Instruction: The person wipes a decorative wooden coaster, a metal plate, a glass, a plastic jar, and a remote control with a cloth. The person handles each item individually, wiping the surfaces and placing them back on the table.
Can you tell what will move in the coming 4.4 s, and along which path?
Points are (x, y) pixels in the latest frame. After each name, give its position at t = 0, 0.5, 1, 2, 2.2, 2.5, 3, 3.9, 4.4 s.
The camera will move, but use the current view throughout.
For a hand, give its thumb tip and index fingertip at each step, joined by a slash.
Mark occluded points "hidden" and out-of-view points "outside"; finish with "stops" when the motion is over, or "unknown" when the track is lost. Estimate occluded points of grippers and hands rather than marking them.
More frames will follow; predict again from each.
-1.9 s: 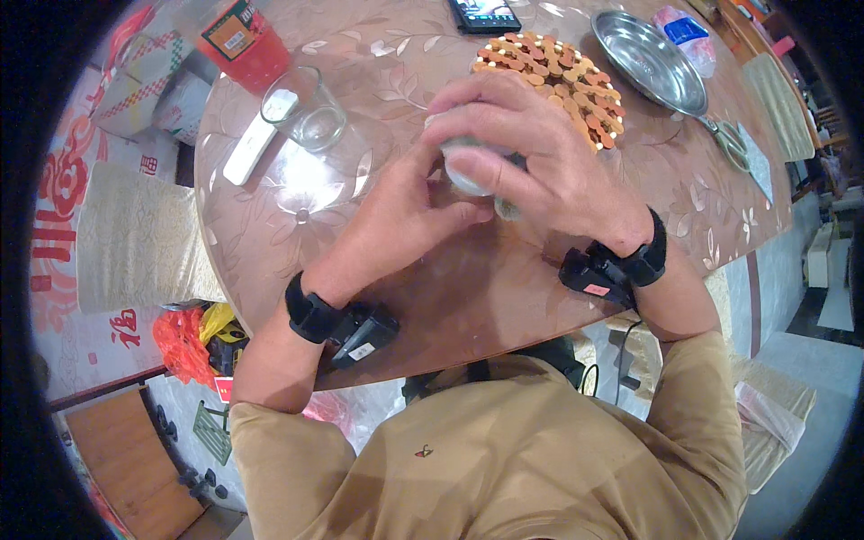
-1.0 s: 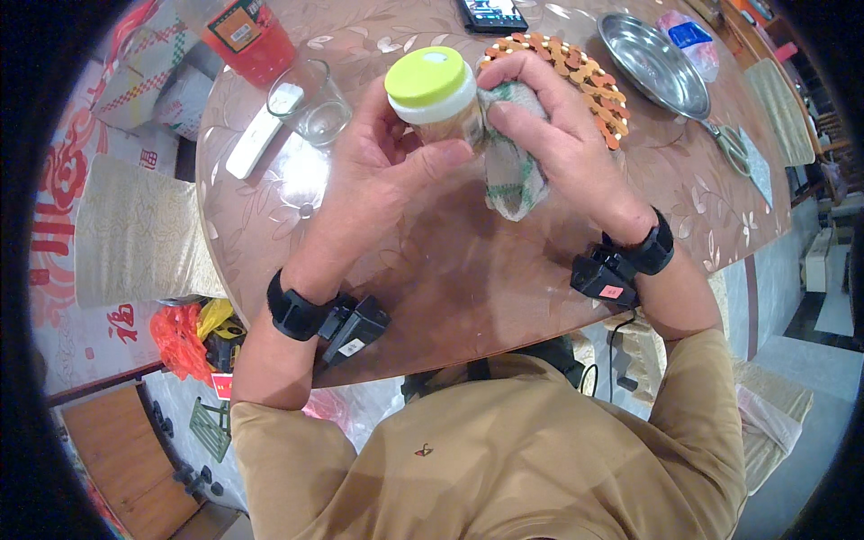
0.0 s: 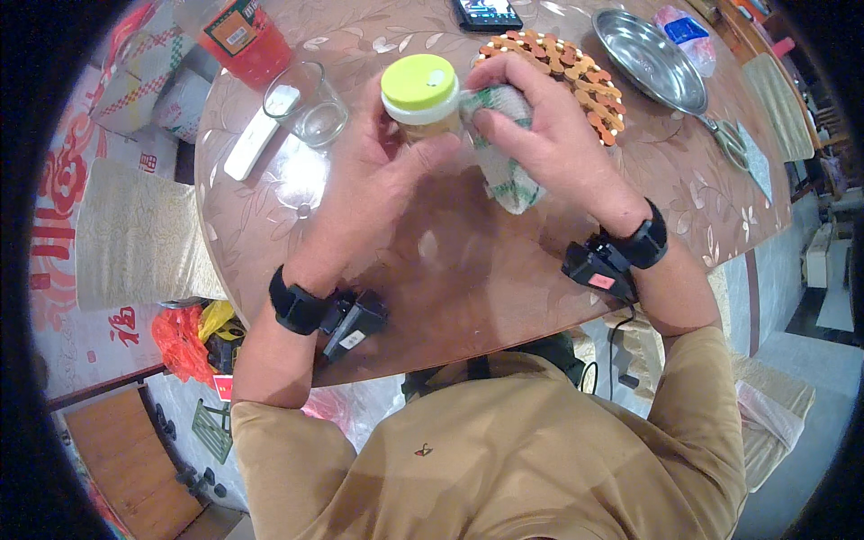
small plastic jar with lime-green lid: (423, 103) (422, 100) (429, 60) (439, 54) stops
green-and-white checked cloth: (505, 148) (511, 169) (671, 162) (419, 200) (442, 189) (447, 152) (473, 142) (491, 149) (507, 145)
clear drinking glass: (308, 105) (308, 105) (308, 105) (308, 105) (308, 105) (308, 101) (412, 143) (426, 168) (453, 180)
left hand: (461, 147)/(428, 72) (443, 134)/(415, 72) (447, 81)/(419, 32) (340, 113)/(276, 61) (330, 104)/(258, 62) (336, 107)/(273, 81) (444, 179)/(393, 102) (437, 212)/(425, 112) (453, 240)/(435, 133)
right hand: (482, 115)/(472, 88) (493, 237)/(453, 211) (682, 181)/(668, 146) (440, 199)/(394, 191) (453, 182)/(397, 160) (459, 164)/(410, 117) (473, 113)/(445, 89) (477, 145)/(456, 106) (491, 140)/(471, 112)

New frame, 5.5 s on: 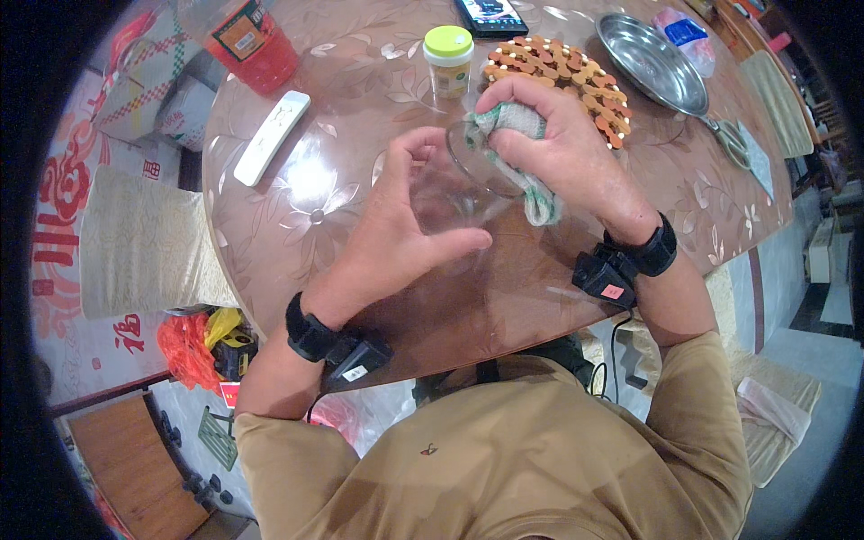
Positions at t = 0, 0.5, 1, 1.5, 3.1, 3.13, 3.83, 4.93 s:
green-and-white checked cloth: (514, 148) (509, 134) (507, 146) (501, 157) (499, 171) (497, 170) (509, 158) (479, 169)
clear drinking glass: (466, 175) (436, 169) (427, 172) (435, 162) (435, 167) (434, 167) (439, 172) (399, 153)
left hand: (483, 240)/(443, 135) (397, 152)/(433, 126) (372, 145)/(441, 133) (460, 199)/(417, 111) (461, 210)/(424, 109) (462, 212)/(425, 111) (416, 170)/(423, 110) (361, 140)/(428, 111)
right hand: (499, 138)/(480, 113) (485, 138)/(473, 88) (477, 165)/(471, 99) (470, 162)/(462, 113) (471, 182)/(463, 137) (470, 184)/(461, 139) (482, 163)/(476, 124) (488, 182)/(463, 140)

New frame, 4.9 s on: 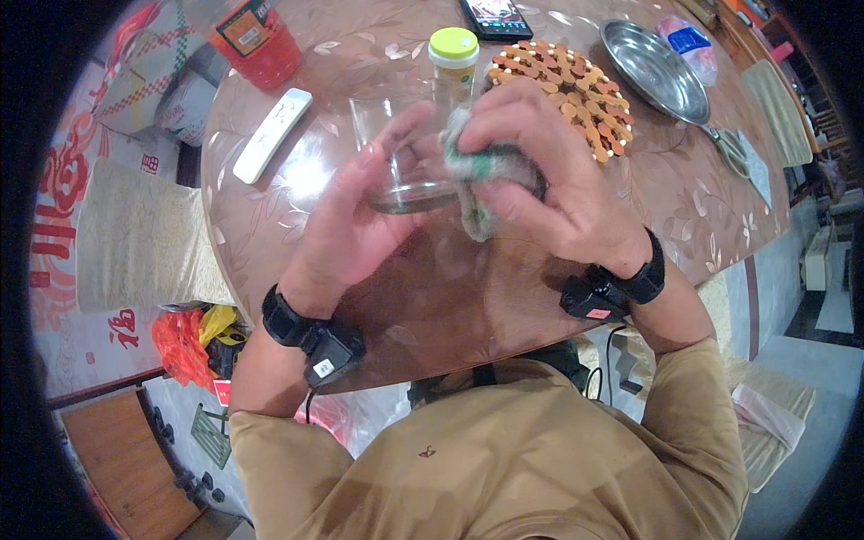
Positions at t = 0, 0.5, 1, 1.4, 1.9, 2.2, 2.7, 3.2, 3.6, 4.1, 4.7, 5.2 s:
green-and-white checked cloth: (483, 173) (468, 197) (513, 149) (518, 151) (515, 172) (508, 169) (515, 175) (503, 173) (514, 171) (511, 153) (444, 220) (448, 201)
clear drinking glass: (402, 154) (392, 139) (426, 190) (422, 177) (427, 188) (435, 168) (422, 194) (437, 178) (423, 184) (401, 161) (363, 95) (382, 52)
left hand: (365, 140)/(431, 112) (365, 136)/(409, 102) (397, 192)/(438, 123) (407, 186)/(423, 108) (381, 141)/(436, 123) (451, 203)/(425, 107) (375, 171)/(455, 143) (469, 220)/(431, 106) (376, 169)/(444, 134) (360, 155)/(406, 103) (388, 115)/(340, 52) (403, 70)/(353, 18)
right hand: (492, 186)/(469, 142) (476, 203)/(453, 175) (498, 145)/(488, 102) (502, 146)/(490, 104) (495, 180)/(477, 140) (486, 176)/(476, 136) (494, 181)/(479, 138) (479, 179)/(473, 138) (495, 162)/(485, 117) (507, 128)/(488, 98) (466, 222)/(437, 204) (472, 192)/(437, 187)

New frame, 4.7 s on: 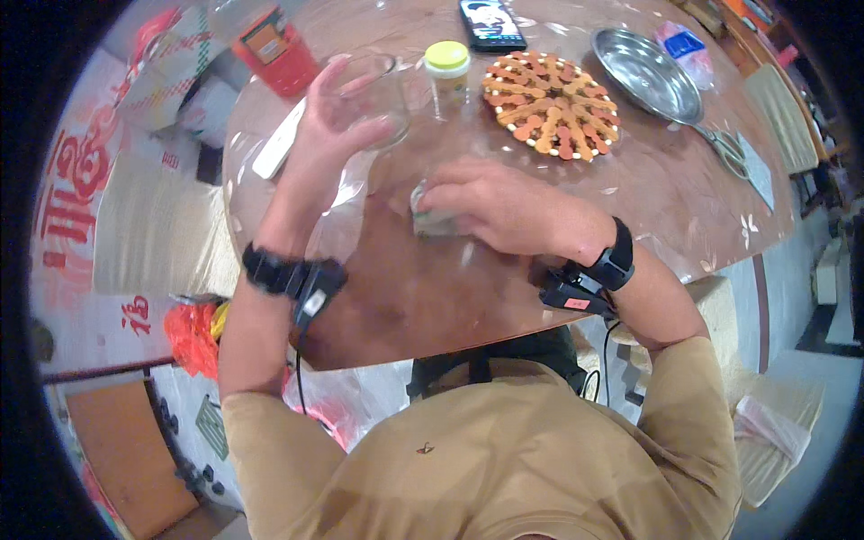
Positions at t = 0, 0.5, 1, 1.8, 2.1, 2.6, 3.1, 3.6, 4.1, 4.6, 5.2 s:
green-and-white checked cloth: (440, 213) (444, 197) (436, 214) (437, 212) (445, 203) (466, 147) (491, 112) (447, 169) (451, 164) (466, 134) (468, 131)
clear drinking glass: (367, 101) (390, 64) (395, 59) (390, 68) stops
white remote control: (278, 142) (278, 142) (278, 142) (297, 132) (329, 141) (371, 127) (396, 141) (398, 147) (398, 149) (418, 167) (411, 162)
left hand: (391, 119)/(352, 63) (410, 80)/(365, 32) (424, 71)/(369, 35) (305, 157)/(281, 127) (338, 179)/(316, 143) (327, 119)/(383, 105) (364, 134)/(419, 120) (366, 143)/(407, 115) (370, 145)/(411, 118) (393, 152)/(435, 131) (394, 152)/(432, 129)
right hand: (460, 216)/(434, 198) (466, 189)/(435, 184) (461, 211)/(422, 204) (453, 211)/(424, 204) (455, 199)/(426, 177) (473, 156)/(451, 124) (512, 129)/(486, 103) (467, 175)/(443, 160) (484, 165)/(454, 152) (498, 136)/(467, 122) (510, 141)/(472, 123)

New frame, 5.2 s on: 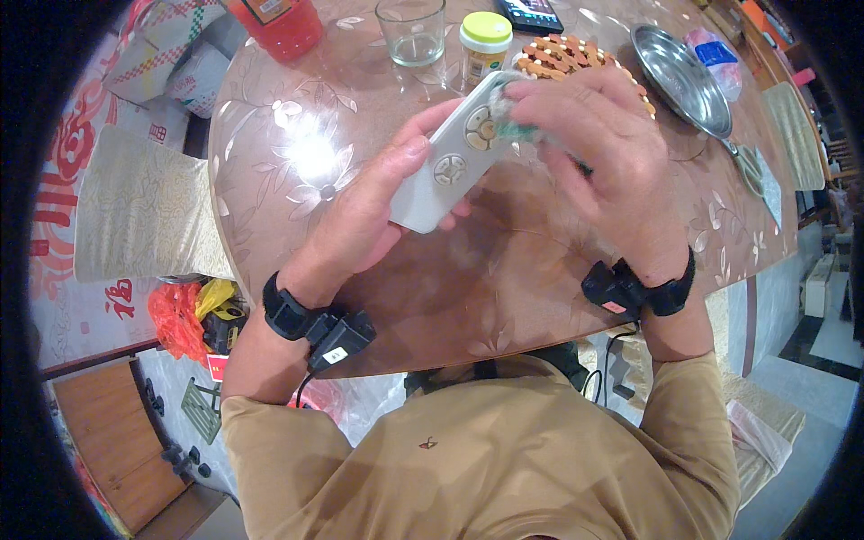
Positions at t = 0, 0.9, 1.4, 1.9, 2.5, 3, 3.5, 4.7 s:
green-and-white checked cloth: (516, 119) (479, 136) (475, 135) (474, 128) (472, 135) (471, 148) (456, 156) (475, 169)
white remote control: (456, 153) (453, 152) (449, 158) (444, 161) (436, 131) stops
left hand: (423, 135)/(461, 109) (389, 107)/(467, 106) (400, 116)/(469, 111) (399, 118)/(464, 109) (355, 94)/(439, 87) (349, 93)/(430, 85) (367, 96)/(436, 83) (361, 100)/(422, 78)
right hand: (560, 137)/(525, 111) (513, 186)/(476, 162) (489, 191)/(468, 163) (503, 182)/(469, 153) (506, 193)/(468, 166) (512, 196)/(464, 165) (507, 194)/(449, 156) (519, 204)/(463, 143)

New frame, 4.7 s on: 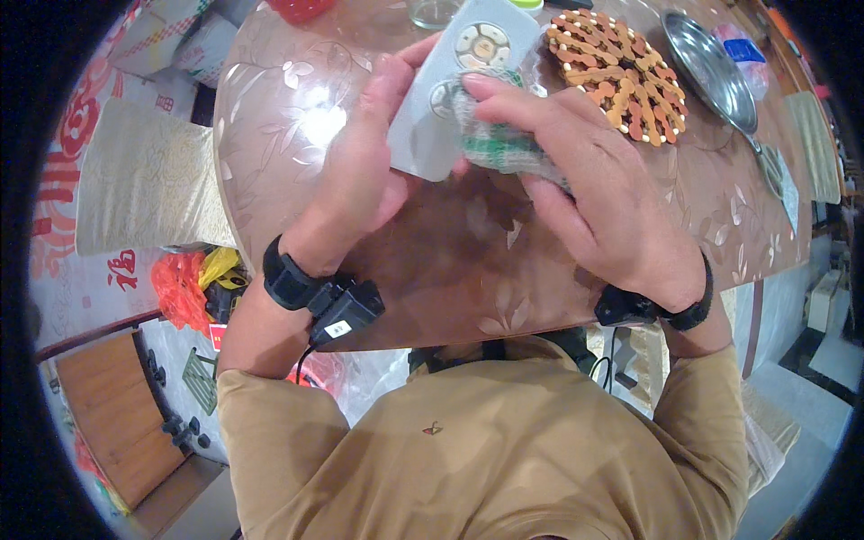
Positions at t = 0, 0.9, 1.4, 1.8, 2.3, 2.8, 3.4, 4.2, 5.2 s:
green-and-white checked cloth: (502, 132) (567, 123) (536, 135) (515, 131) (626, 93) (580, 79) (585, 101) (447, 157) (526, 88)
white remote control: (460, 85) (453, 78) (467, 92) (477, 101) (471, 104) (493, 139) (446, 86) (459, 92) (463, 94)
left hand: (380, 53)/(447, 38) (361, 43)/(450, 43) (391, 55)/(471, 53) (411, 66)/(475, 59) (405, 68)/(466, 66) (438, 88)/(499, 94) (381, 66)/(446, 58) (409, 80)/(473, 81) (404, 75)/(478, 76)
right hand: (547, 174)/(492, 102) (557, 118)/(546, 77) (531, 137)/(494, 90) (524, 147)/(490, 95) (614, 62)/(615, 36) (577, 87)/(573, 56) (582, 76)/(584, 48) (480, 205)/(458, 179) (545, 128)/(530, 102)

